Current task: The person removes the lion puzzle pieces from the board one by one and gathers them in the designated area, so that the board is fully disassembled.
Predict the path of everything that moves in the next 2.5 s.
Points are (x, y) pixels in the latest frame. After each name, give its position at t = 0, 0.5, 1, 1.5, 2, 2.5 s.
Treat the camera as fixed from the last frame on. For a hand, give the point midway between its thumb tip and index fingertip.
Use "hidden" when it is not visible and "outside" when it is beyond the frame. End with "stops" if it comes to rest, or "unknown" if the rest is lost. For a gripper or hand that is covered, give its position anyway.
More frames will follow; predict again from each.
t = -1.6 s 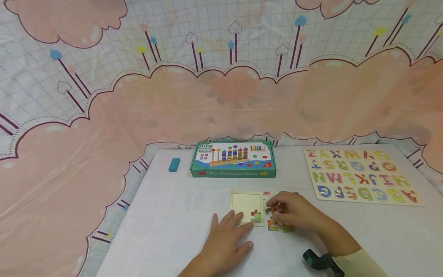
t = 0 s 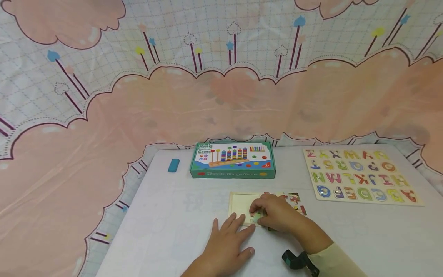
green and red lion puzzle piece: (256, 217) (256, 217) (261, 216) (271, 217) (283, 219) (295, 223)
right hand: (250, 219) (249, 217) (254, 213) (264, 214) (276, 216) (288, 221)

